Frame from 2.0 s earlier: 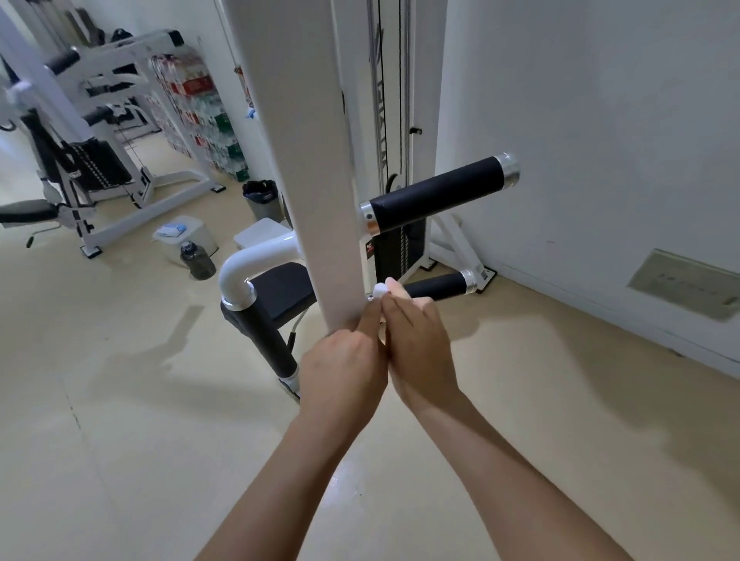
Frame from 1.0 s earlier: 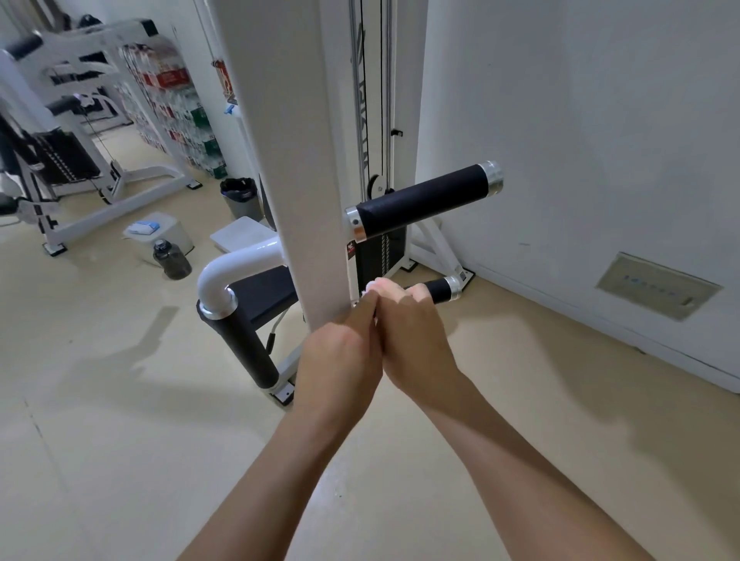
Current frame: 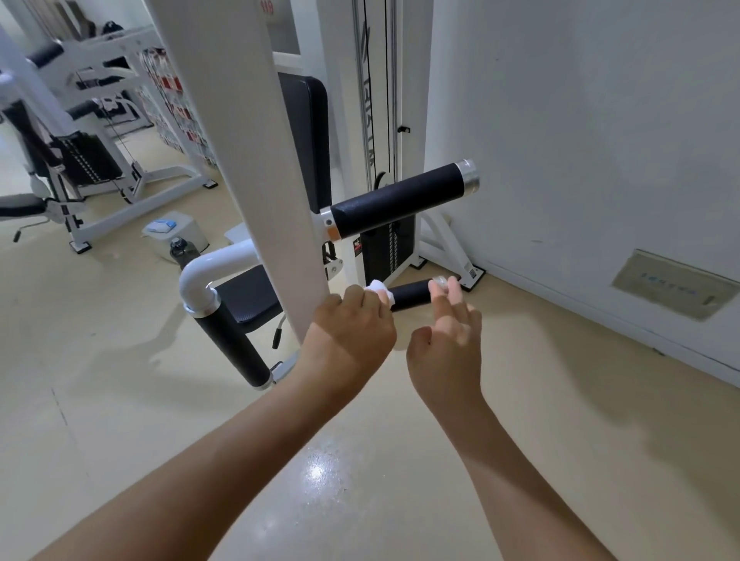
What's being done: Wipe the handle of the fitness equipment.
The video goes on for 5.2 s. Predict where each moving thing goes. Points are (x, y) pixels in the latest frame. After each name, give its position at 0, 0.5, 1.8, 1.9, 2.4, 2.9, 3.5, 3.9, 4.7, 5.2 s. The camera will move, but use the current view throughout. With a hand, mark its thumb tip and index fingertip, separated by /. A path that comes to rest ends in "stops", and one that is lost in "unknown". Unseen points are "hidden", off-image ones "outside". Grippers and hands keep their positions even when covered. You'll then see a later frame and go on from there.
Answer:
white wet wipe: (378, 289) (380, 281) (429, 274) (433, 274) (442, 282) (439, 287) (426, 292) (420, 307) (354, 338) (345, 342)
left hand: (349, 323)/(357, 315) (361, 296)/(362, 287) (416, 297)/(421, 270) (419, 295)/(423, 269) (433, 287)/(428, 288) (421, 334)/(433, 295) (391, 311)/(409, 271) (363, 345)/(383, 305) (327, 336)/(332, 305) (344, 329)/(352, 318)
right hand: (434, 332)/(436, 284) (436, 313)/(433, 270) (445, 325)/(446, 275) (444, 326)/(438, 274) (443, 317)/(445, 268) (456, 293)/(445, 277) (449, 270)/(443, 265) (428, 306)/(438, 302) (352, 337)/(340, 333) (352, 336)/(342, 334)

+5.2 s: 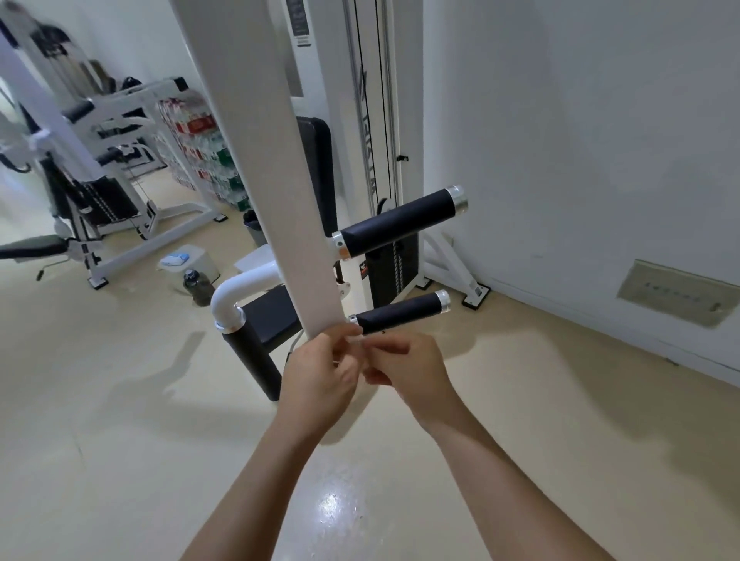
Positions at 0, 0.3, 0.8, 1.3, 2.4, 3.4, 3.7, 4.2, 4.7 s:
white wet wipe: (357, 350) (386, 371) (369, 343) (344, 361) (336, 213) (345, 216) (338, 206) (346, 210) (352, 204)
white machine swing arm with black handles: (299, 250) (299, 250) (299, 250) (299, 250) (290, 217) (292, 222) stops
left hand: (355, 339)/(362, 328) (376, 342)/(377, 340) (371, 336)/(335, 386) (307, 263)/(323, 259) (305, 280)/(315, 248) (324, 278)/(336, 223) (347, 298)/(344, 240) (330, 288)/(340, 238) (339, 286)/(345, 247)
right hand: (363, 345)/(354, 344) (407, 333)/(386, 315) (385, 326)/(369, 319) (369, 399)/(339, 361) (345, 226)/(338, 228) (358, 233)/(336, 219) (355, 238)/(331, 208) (362, 207)/(363, 223) (375, 203)/(376, 217)

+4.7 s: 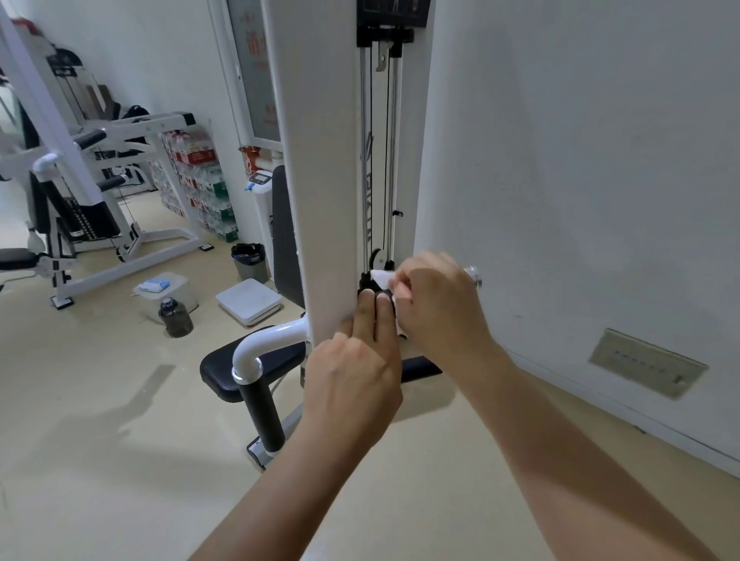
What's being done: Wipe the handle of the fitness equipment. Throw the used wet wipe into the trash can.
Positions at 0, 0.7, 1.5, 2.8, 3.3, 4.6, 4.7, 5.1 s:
white wet wipe: (383, 279) (392, 289) (426, 281) (469, 301) (399, 344) outside outside outside
left hand: (368, 357)/(370, 315) (372, 354)/(373, 318) (386, 356)/(395, 309) (385, 341)/(393, 291) (386, 317)/(404, 309) outside outside outside
right hand: (404, 280)/(404, 292) (409, 297)/(402, 293) (451, 290)/(432, 285) (453, 302)/(459, 295) (391, 348)/(386, 342) outside outside outside

